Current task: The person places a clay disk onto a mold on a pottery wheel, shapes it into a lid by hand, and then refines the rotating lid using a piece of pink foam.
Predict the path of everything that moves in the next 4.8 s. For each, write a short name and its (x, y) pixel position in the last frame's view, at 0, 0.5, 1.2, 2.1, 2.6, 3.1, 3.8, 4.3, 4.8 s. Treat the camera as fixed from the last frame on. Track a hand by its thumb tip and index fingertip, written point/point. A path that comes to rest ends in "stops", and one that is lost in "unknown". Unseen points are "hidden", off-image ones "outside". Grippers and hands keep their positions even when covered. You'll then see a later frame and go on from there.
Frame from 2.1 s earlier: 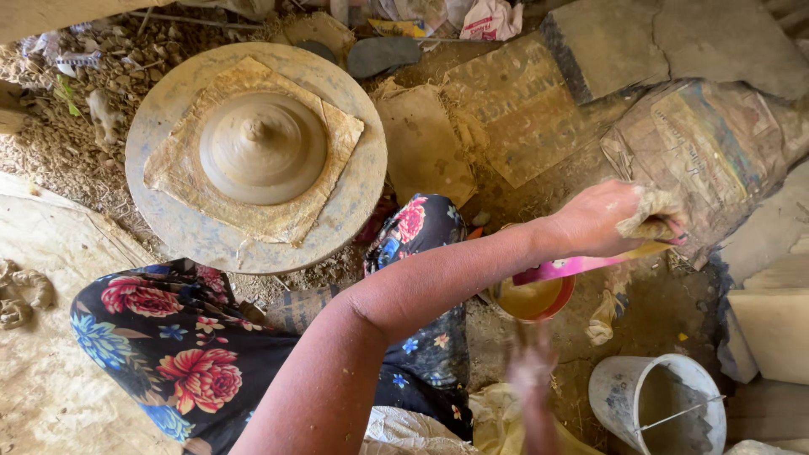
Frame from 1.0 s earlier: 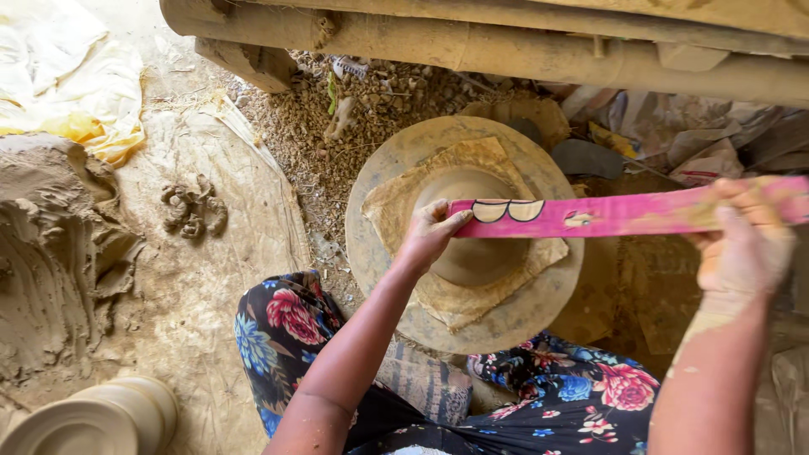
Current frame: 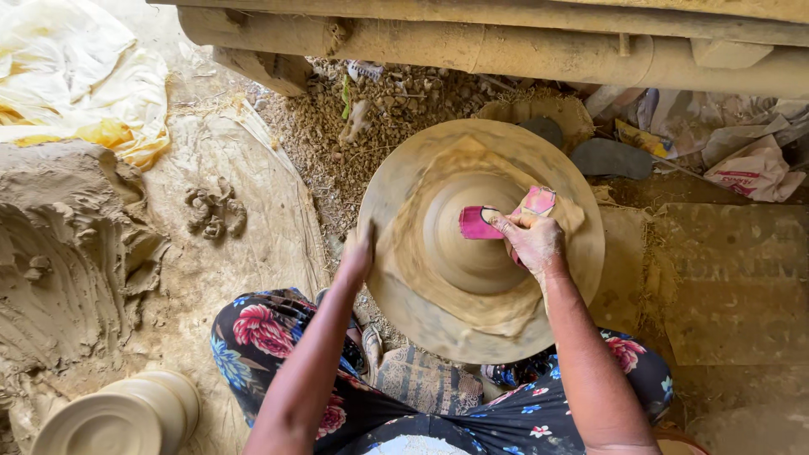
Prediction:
pink foam strip: (503, 219) (497, 217) (491, 221) (493, 226) (489, 227) (493, 225) stops
left hand: (370, 220)/(367, 228) (379, 162)/(352, 156) (393, 158)/(364, 150) (385, 192)/(366, 188) (417, 143)/(381, 124) (394, 328)/(390, 328) (390, 302)/(396, 295) (429, 393)/(432, 386) (436, 393)/(433, 378)
right hand: (490, 221)/(500, 225) (484, 220)/(494, 226) (484, 226)/(493, 231) (486, 229)/(496, 238) (485, 231)/(493, 241) (489, 228)/(496, 238) (492, 228)/(502, 243) (496, 225)/(502, 239) (495, 226)/(507, 235)

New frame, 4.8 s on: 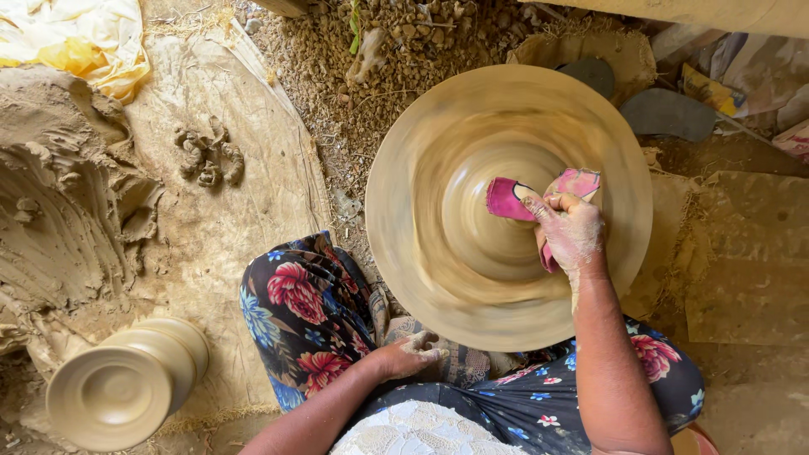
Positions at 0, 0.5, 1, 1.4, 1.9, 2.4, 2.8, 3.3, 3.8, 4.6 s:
pink foam strip: (531, 197) (524, 196) (528, 190) (530, 186) (532, 184) (535, 181) (538, 179) (538, 179) (560, 178) (563, 179)
left hand: (439, 355)/(436, 336) (442, 361)/(442, 336) (439, 366)/(442, 333) (439, 364)/(442, 329) (440, 363)/(441, 329) (441, 362)/(442, 325) (440, 363)/(441, 325) (442, 360)/(444, 321) (442, 348)/(443, 329) (445, 349)/(439, 316)
right hand: (526, 201)/(538, 213) (522, 201)/(523, 192) (528, 198)/(530, 191) (531, 194)/(533, 187) (533, 193)/(533, 186) (537, 191)/(533, 184) (539, 188)/(541, 182) (539, 185)/(541, 185) (549, 196)/(561, 186) (551, 195)/(559, 188)

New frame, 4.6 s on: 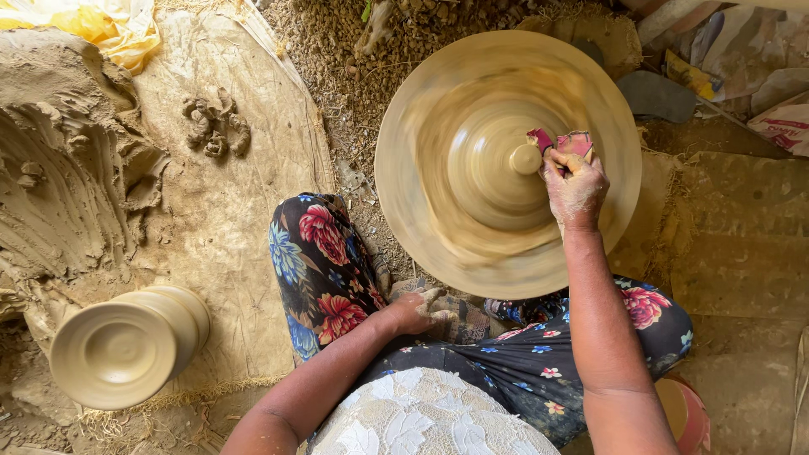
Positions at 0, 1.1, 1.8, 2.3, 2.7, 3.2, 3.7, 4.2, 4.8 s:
pink foam strip: (559, 143) (558, 145) (559, 151) (561, 154) (559, 154) (559, 155) (559, 157) (558, 158) (553, 160)
left hand: (448, 315)/(442, 287) (452, 318)/(448, 288) (453, 319)/(448, 286) (453, 320)/(448, 284) (453, 319)/(448, 283) (455, 319)/(450, 285) (453, 319)/(451, 282) (449, 169)/(452, 136) (485, 329)/(478, 319)
right hand: (547, 158)/(555, 151) (548, 163)/(558, 152) (544, 166)/(557, 155) (544, 170)/(555, 158) (543, 171)/(556, 159) (543, 171)/(553, 161) (545, 172)/(555, 162) (545, 174)/(554, 165) (541, 173)/(547, 168)

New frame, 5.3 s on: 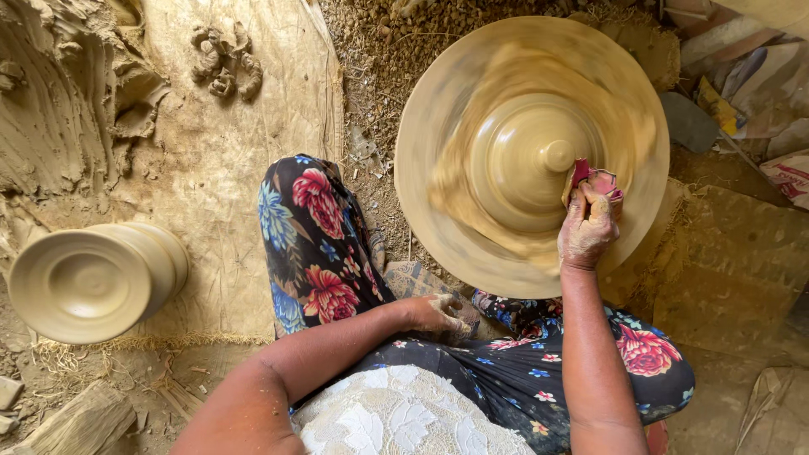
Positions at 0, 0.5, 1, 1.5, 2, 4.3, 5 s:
round pottery wheel: (531, 158) (531, 158) (531, 158) (531, 158) (531, 158) (513, 171) (512, 160)
left hand: (461, 328)/(457, 307) (469, 335)/(463, 307) (472, 340)/(465, 305) (470, 344)/(464, 306) (471, 343)/(465, 308) (397, 105)/(401, 86) (471, 132)/(449, 96)

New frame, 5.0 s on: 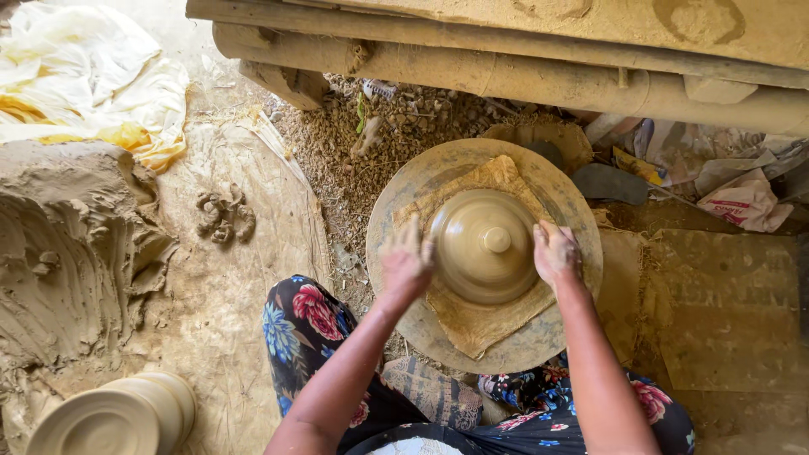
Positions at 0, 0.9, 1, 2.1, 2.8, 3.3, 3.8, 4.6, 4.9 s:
clay lid with knob: (485, 245) (496, 242) (509, 242) outside outside hidden hidden hidden hidden
clay disk: (94, 431) (94, 431) (94, 431) (94, 431) (94, 431) (94, 431) (94, 431) outside outside
left hand: (427, 233)/(405, 211) (447, 215)/(446, 195) (475, 209)/(468, 182) outside (735, 24)/outside (294, 254)/(262, 243) (227, 389)/(171, 387) (72, 438)/(63, 417) outside/(9, 431)
right hand: (538, 229)/(543, 223) (551, 223)/(540, 235) (568, 229)/(558, 233) outside outside/(788, 204) (623, 243)/(611, 241) (452, 273)/(454, 267) (503, 258)/(501, 250) (537, 250)/(529, 235)

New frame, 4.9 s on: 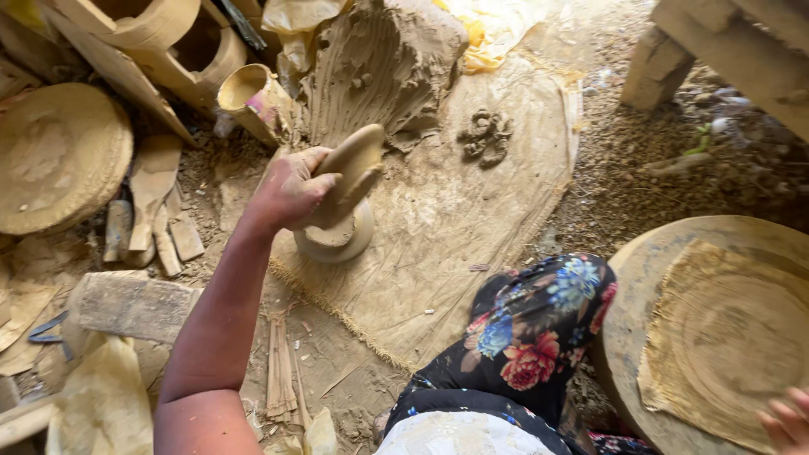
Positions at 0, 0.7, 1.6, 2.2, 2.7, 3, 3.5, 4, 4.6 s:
clay disk: (346, 174) (595, 309) (575, 323) (578, 324) (583, 326) (585, 329) (568, 327) (579, 327) (586, 334)
left hand: (329, 180)/(336, 162) (584, 318)/(591, 286) (561, 326)/(577, 329) (569, 329)/(580, 327) (566, 331)/(580, 347) (582, 353)/(595, 320) (564, 335)/(577, 341) (566, 336)/(582, 352) (582, 363)/(587, 333)
right hand: (782, 416)/(779, 397) (574, 350)/(643, 282) (610, 325)/(618, 300) (617, 315)/(621, 293) (588, 355)/(621, 303) (609, 337)/(616, 301) (585, 341)/(628, 307) (571, 363)/(626, 302) (620, 332)/(625, 306)

